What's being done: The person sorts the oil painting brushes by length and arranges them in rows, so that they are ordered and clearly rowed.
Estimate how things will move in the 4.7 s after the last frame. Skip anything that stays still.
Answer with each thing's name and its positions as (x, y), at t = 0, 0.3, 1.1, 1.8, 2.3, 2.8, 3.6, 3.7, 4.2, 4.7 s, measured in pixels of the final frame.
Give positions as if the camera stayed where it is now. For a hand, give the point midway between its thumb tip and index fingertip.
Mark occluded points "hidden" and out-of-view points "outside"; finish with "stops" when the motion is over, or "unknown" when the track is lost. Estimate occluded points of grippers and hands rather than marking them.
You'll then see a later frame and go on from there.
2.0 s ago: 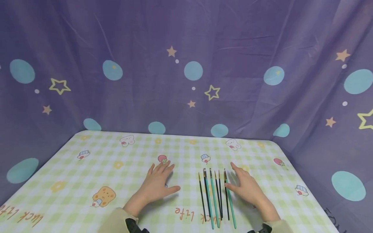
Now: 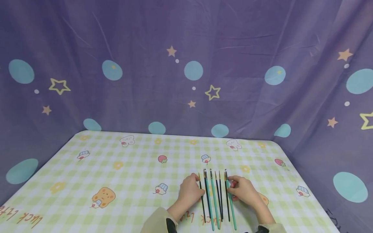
thin black paintbrush: (202, 197) (200, 196) (199, 194) (197, 194) (195, 190) (186, 184) (171, 172) (170, 170) (164, 162) (170, 158)
left hand: (196, 186) (196, 185) (197, 185) (195, 184) (193, 181) (184, 174) (169, 162) (168, 160) (162, 153) (167, 150)

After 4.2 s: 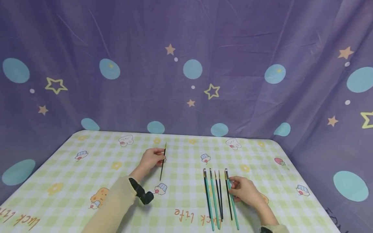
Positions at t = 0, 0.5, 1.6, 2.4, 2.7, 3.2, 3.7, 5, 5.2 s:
thin black paintbrush: (163, 162) (169, 158) (172, 156) stops
left hand: (161, 153) (167, 150) (169, 149) (169, 149) (169, 149) (166, 150) (167, 157) (201, 184) (202, 185)

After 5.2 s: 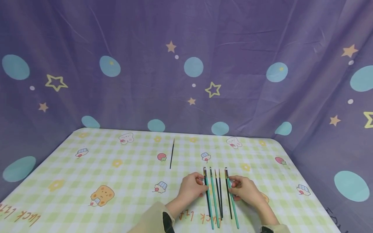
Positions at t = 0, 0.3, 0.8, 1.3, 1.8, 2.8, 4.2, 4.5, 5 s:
thin black paintbrush: (207, 194) (206, 193) (206, 192) (204, 190) (199, 187) (192, 181) (170, 157) (167, 155) (167, 152)
left hand: (202, 183) (202, 183) (200, 183) (199, 180) (196, 179) (191, 172) (168, 147) (164, 146) (164, 146)

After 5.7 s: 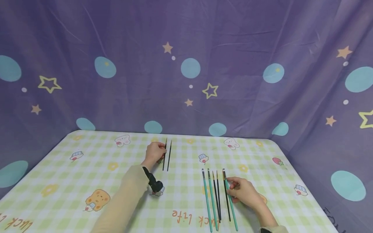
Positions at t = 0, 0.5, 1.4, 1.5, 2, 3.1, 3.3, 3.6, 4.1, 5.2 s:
left hand: (162, 148) (162, 148) (162, 152) (164, 153) (175, 163) (201, 185) stops

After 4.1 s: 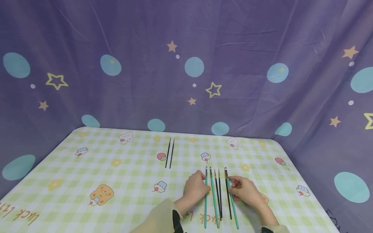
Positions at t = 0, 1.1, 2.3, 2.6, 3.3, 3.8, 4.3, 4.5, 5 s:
long teal flat paintbrush: (206, 197) (205, 196) (190, 198) (185, 199) (171, 202) (165, 203) stops
left hand: (202, 184) (202, 184) (189, 183) (184, 183) (169, 187) (165, 189) (165, 189) (165, 189) (164, 186)

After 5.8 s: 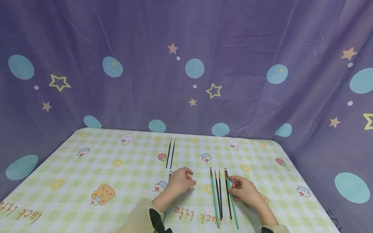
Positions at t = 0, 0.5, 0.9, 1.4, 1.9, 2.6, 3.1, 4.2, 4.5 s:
long teal narrow paintbrush: (214, 197) (214, 197) (214, 197) (214, 197) (213, 195) (210, 193) (203, 196) (173, 197) (167, 198)
left hand: (190, 179) (204, 179) (207, 180) (207, 180) (207, 180) (205, 181) (200, 180) (173, 178) (166, 178)

